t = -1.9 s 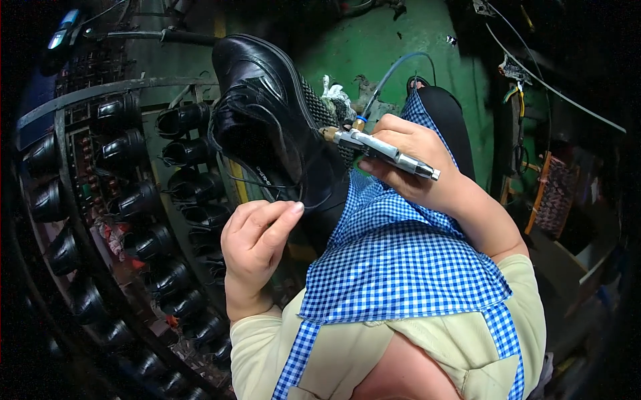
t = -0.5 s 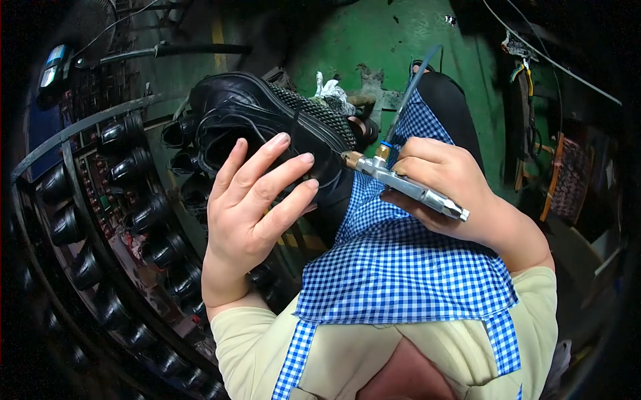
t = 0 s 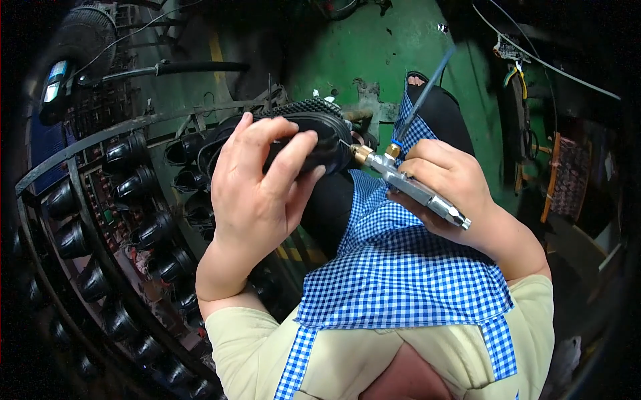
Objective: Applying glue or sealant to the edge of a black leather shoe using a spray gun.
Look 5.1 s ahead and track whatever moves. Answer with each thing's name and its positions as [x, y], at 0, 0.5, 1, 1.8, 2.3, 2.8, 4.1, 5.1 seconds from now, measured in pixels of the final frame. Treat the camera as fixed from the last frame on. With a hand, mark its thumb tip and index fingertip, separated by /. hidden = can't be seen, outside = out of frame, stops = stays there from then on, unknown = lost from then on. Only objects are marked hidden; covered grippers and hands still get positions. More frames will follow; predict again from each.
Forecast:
metal spray gun with hose: [409, 186] [370, 100] [318, 84] [318, 145] [343, 173] [381, 207] [406, 114] [323, 99]
black leather lace-up shoe: [301, 145] [288, 120] [263, 147] [266, 154] [262, 152] [263, 157] [317, 95] [259, 135]
swivel shoe stand with textured pad: [306, 108] [299, 110] [293, 112] [281, 108] [294, 119] [293, 130] hidden [302, 167]
left hand: [310, 167]/[312, 134] [272, 71]/[260, 59] [229, 60]/[216, 69] [205, 73]/[196, 73] [282, 245]/[274, 223] [300, 240]/[313, 219] [324, 92]/[290, 62] [243, 47]/[209, 56]
right hand: [393, 194]/[403, 179] [346, 117]/[359, 106] [295, 101]/[316, 97] [306, 159]/[319, 146] [336, 182]/[340, 170] [381, 214]/[383, 199] [384, 122]/[397, 112] [306, 113]/[321, 105]

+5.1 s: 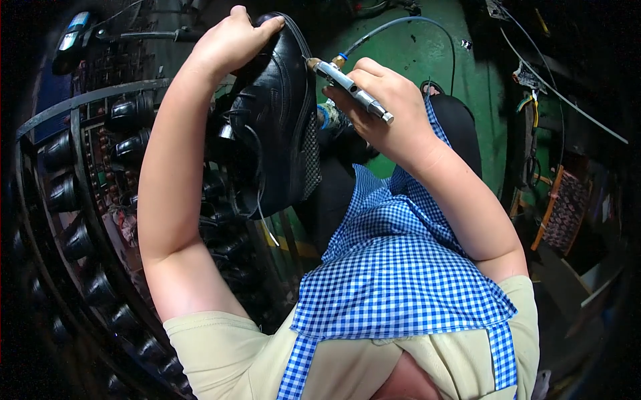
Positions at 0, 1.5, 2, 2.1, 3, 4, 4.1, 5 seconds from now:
metal spray gun with hose: [350, 87] [428, 96] [375, 68] [365, 75] [357, 66] [351, 89] [358, 96] [375, 159]
black leather lace-up shoe: [272, 115] [269, 119] [250, 161] [176, 264] [105, 366] hidden hidden hidden
black leather lace-up shoe: hidden hidden hidden hidden hidden [195, 169] [252, 122] [277, 132]
swivel shoe stand with textured pad: [311, 155] [303, 137] [303, 137] [303, 137] [303, 137] [303, 137] [303, 137] [318, 122]
left hand: [274, 23]/[236, 27] [209, 55]/[209, 50] [234, 241]/[212, 211] [143, 329]/[130, 296] [82, 373]/[84, 374] [228, 218]/[222, 240] [298, 181]/[278, 197] [288, 224]/[303, 217]
right hand: [330, 97]/[347, 93] [412, 106]/[420, 99] [363, 77]/[364, 73] [352, 83]/[354, 76] [347, 77]/[338, 59] [341, 108]/[342, 92] [347, 112]/[348, 97] [360, 178]/[361, 162]

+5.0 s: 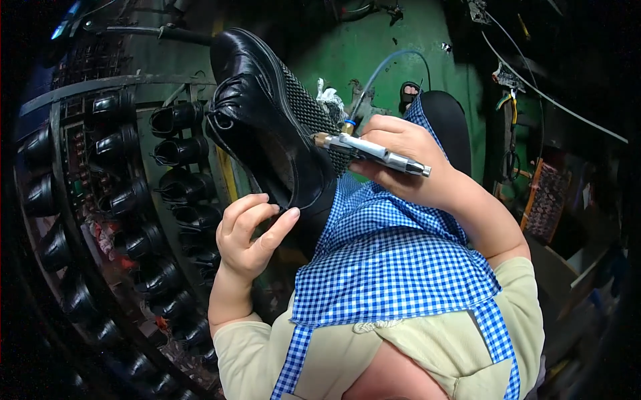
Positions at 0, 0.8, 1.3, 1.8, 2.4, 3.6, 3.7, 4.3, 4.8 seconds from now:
metal spray gun with hose: [371, 151] [385, 177] [412, 194] [417, 123] [363, 61] [356, 131] [355, 132] [366, 158] [393, 200]
black leather lace-up shoe: [270, 125] [270, 127] [281, 113] [332, 96] [277, 123] [268, 119] [266, 119] [265, 132] [276, 133]
swivel shoe stand with textured pad: [312, 115] [318, 116] [326, 101] [336, 60] [314, 108] [313, 80] [312, 77] [299, 91] [317, 110]
left hand: [281, 220]/[299, 211] [287, 219]/[310, 206] [309, 181]/[322, 163] [328, 81]/[314, 53] [279, 20]/[254, 8] [246, 225]/[246, 204] [248, 227]/[251, 205] [268, 233]/[291, 219] [292, 225]/[313, 211]
right hand: [356, 169]/[357, 154] [371, 192]/[378, 174] [399, 205]/[409, 188] [392, 134]/[408, 126] [336, 71]/[354, 73] [336, 141]/[349, 133] [335, 142]/[348, 134] [350, 168]/[362, 156] [385, 207]/[394, 194]

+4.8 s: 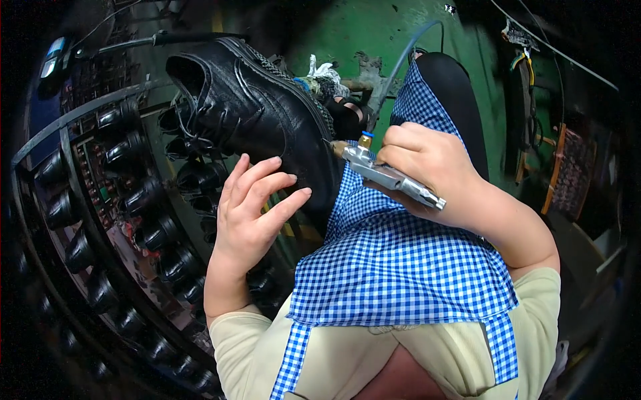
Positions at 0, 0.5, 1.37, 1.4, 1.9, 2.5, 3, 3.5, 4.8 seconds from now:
metal spray gun with hose: [387, 175] [426, 173] [372, 23] [363, 20] [324, 43] [316, 110] [344, 130] [406, 48] [338, 101]
black leather lace-up shoe: [258, 118] [265, 104] [274, 79] [269, 84] [253, 96] [251, 101] [249, 103] [242, 90] [256, 145]
swivel shoe stand with textured pad: [295, 88] [324, 76] [303, 107] [303, 108] [296, 118] [299, 98] [299, 105] [282, 105] [282, 105]
left hand: [287, 207]/[303, 191] [320, 167]/[337, 119] [296, 0]/outside outside outside/[215, 3] [229, 7]/[204, 29] [222, 8]/[199, 31] [253, 148]/[241, 131] [233, 192]/[224, 126]
right hand: [379, 183]/[386, 168] [415, 182]/[423, 165] [348, 38]/[369, 39] [341, 34]/[361, 35] [304, 55]/[319, 51] [300, 123]/[312, 112] [331, 133]/[338, 121] [393, 56]/[403, 50] [321, 117]/[323, 99]

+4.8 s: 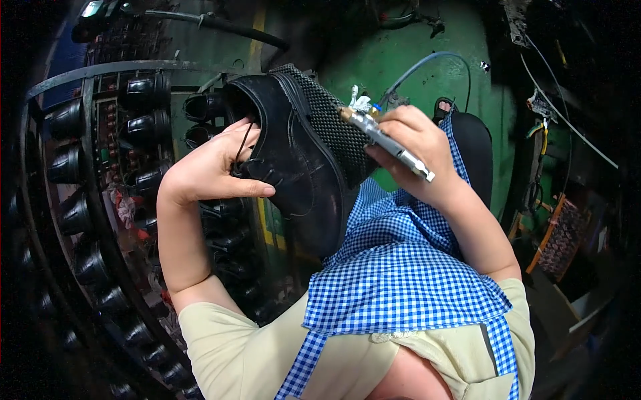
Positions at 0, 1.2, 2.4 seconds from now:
metal spray gun with hose: [387, 143] [382, 115] [357, 61]
black leather lace-up shoe: [295, 160] [306, 149] [321, 135]
left hand: [263, 199]/[268, 132] [283, 178]/[294, 149] [287, 161]/[298, 135]
right hand: [367, 153]/[375, 137] [362, 129]/[370, 116] [340, 76]/[327, 43]

